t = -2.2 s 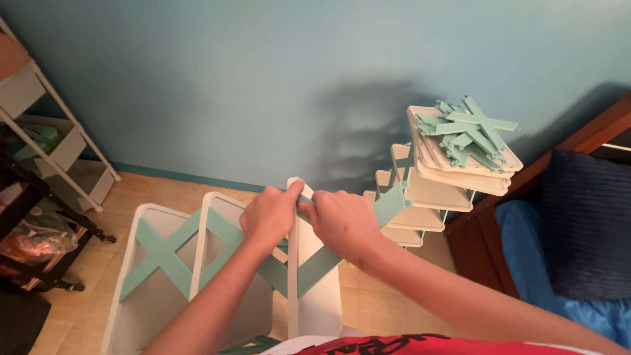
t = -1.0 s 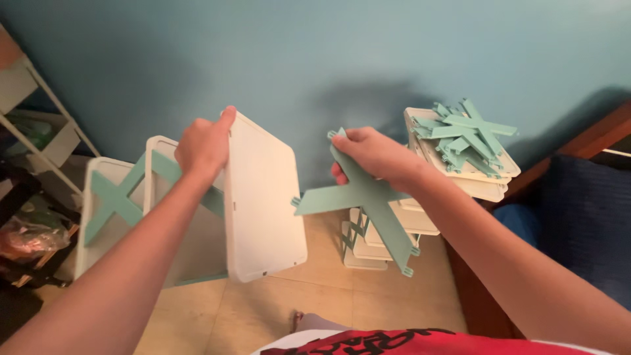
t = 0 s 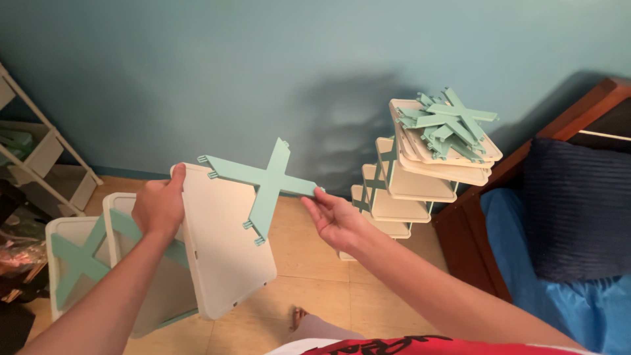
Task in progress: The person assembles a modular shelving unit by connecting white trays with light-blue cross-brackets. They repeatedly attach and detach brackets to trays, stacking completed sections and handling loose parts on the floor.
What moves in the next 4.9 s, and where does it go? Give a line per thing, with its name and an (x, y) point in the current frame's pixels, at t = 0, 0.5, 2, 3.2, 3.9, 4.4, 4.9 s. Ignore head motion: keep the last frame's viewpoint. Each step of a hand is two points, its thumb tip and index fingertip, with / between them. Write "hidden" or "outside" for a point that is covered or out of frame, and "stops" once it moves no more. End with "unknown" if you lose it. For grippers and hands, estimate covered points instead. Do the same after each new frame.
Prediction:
white shelf unit with light-blue cross-brackets: (128, 261) (158, 243) (241, 214) (268, 235) (281, 207) (284, 233) (304, 262)
light-blue cross-bracket: (271, 180) (487, 25) (454, 122) stops
white square tray: (227, 242) (247, 223) (215, 131) (228, 129) (221, 138) (229, 152) (212, 220)
left hand: (181, 166)/(181, 192) (201, 149)/(201, 180) (121, 86)/(149, 95) (179, 175)/(205, 191) (141, 172)/(167, 160) (147, 178)/(172, 170) (247, 106)/(245, 117)
right hand: (319, 188)/(314, 191) (507, 75)/(502, 83) (342, 192)/(344, 170) (336, 235)/(339, 230) (335, 239)/(357, 206) (291, 117)/(275, 133) (252, 154)/(254, 178)

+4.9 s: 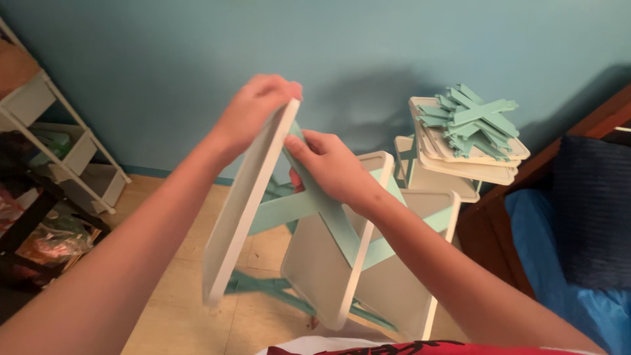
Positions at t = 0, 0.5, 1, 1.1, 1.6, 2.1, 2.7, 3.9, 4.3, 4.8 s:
white shelf unit with light-blue cross-brackets: (335, 242) (370, 232) (373, 207) (373, 209) (355, 242) (346, 259) (354, 259) (332, 248) (342, 247) (335, 254)
white square tray: (248, 202) (275, 239) (277, 228) (277, 230) (270, 218) (248, 236) (253, 252) (241, 232) (245, 236) (236, 236)
left hand: (282, 94)/(280, 106) (312, 110)/(293, 127) (322, 111)/(309, 126) (327, 105)/(313, 119) (312, 169)/(302, 126) (286, 170)/(282, 123) (278, 184)/(263, 136) (296, 157)/(265, 108) (272, 171)/(268, 134) (284, 135)/(258, 95)
right hand: (290, 137)/(289, 161) (331, 127)/(330, 173) (349, 123)/(352, 169) (348, 121)/(349, 168) (341, 105)/(334, 153) (315, 117)/(317, 168) (294, 135)/(305, 185) (306, 113)/(303, 161) (301, 118)/(302, 170) (290, 122)/(298, 172)

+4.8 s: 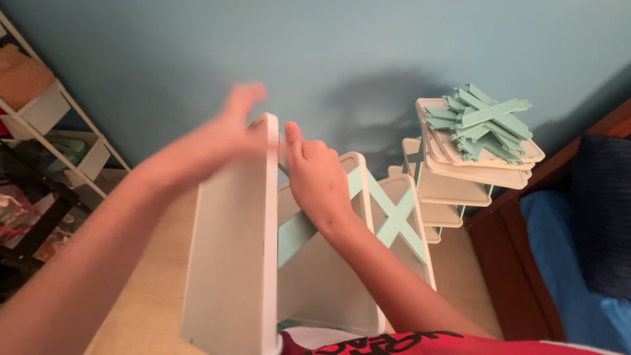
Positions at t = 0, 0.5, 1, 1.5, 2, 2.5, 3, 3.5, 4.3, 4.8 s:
white shelf unit with light-blue cross-brackets: (335, 261) (347, 265) (358, 255) (352, 244) (346, 246) (347, 235) (315, 250) (327, 246) (329, 226) (313, 238)
white square tray: (235, 242) (250, 261) (272, 208) (283, 163) (275, 165) (290, 137) (275, 132) (294, 138) (296, 105) (288, 138)
left hand: (283, 140)/(258, 99) (277, 119)/(267, 134) (329, 227)/(304, 149) (279, 209)/(298, 162) (299, 194)/(290, 172) (267, 181)/(274, 163) (249, 173)/(259, 157) (256, 178)/(269, 155) (240, 146)/(262, 122) (193, 180)/(222, 159)
right hand: (289, 127)/(299, 177) (313, 138)/(312, 182) (348, 123)/(341, 163) (360, 115)/(369, 119) (315, 149)/(314, 162) (303, 139)/(307, 169) (270, 192)/(276, 163) (285, 179)/(293, 176) (377, 96)/(385, 101) (334, 117)/(331, 110)

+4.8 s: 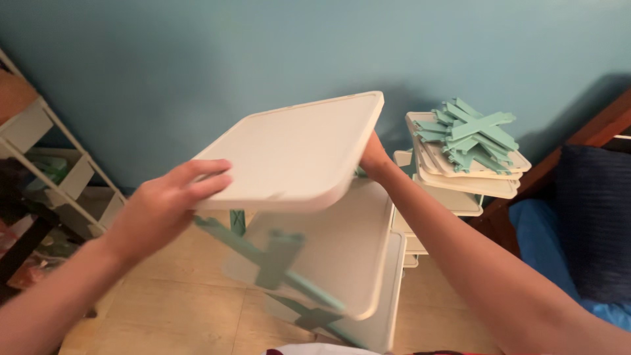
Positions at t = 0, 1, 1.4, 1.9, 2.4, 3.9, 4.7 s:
white shelf unit with light-blue cross-brackets: (315, 251) (280, 269) (264, 266) (234, 258) (246, 248) (253, 254) (253, 244)
white square tray: (291, 153) (208, 152) (192, 122) (198, 104) (130, 167) (153, 265) (145, 172)
left hand: (196, 196)/(227, 175) (216, 162)/(207, 139) (199, 129)/(193, 104) (203, 120)/(181, 90) (121, 138)/(153, 129) (171, 163)/(132, 150) (159, 161)/(149, 112)
right hand: (332, 131)/(328, 124) (235, 165)/(222, 152) (222, 139)/(219, 132) (257, 98)/(263, 101) (229, 111)/(220, 137) (190, 188)/(192, 213) (182, 258)/(169, 233)

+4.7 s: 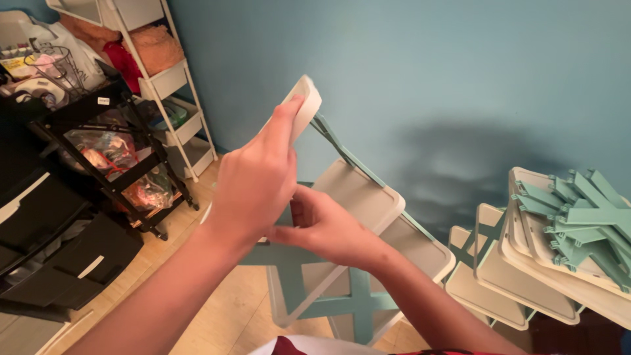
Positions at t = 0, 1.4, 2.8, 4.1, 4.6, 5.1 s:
white shelf unit with light-blue cross-brackets: (335, 247) (298, 247) (332, 246) (347, 292) stops
white square tray: (271, 148) (157, 127) (174, 241) (453, 175) (605, 187) (611, 215)
left hand: (283, 142)/(294, 97) (91, 119)/(109, 121) (93, 248)/(99, 240) (358, 254)/(366, 222) outside outside
right hand: (268, 233)/(263, 206) (335, 146)/(331, 179) (368, 243)/(373, 239) (558, 207)/(537, 202) outside outside

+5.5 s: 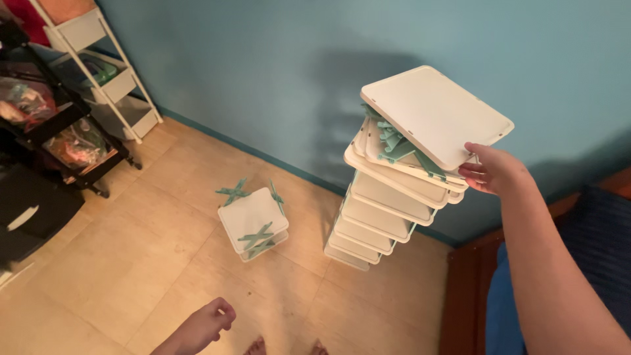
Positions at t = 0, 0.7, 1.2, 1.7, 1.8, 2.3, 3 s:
white square tray: (436, 116) (433, 108) (435, 80) (338, 208) (338, 212) (349, 265) outside
left hand: (231, 314)/(233, 317) (251, 304)/(253, 309) (244, 207)/(266, 220) (290, 233)/(281, 205) (291, 238)/(282, 212) (299, 291)/(289, 259) outside/(329, 354)
right hand: (467, 147)/(466, 156) (463, 144)/(458, 143) (494, 132)/(485, 124) (427, 219)/(416, 210) (422, 226)/(411, 218) (436, 281)/(425, 267) outside

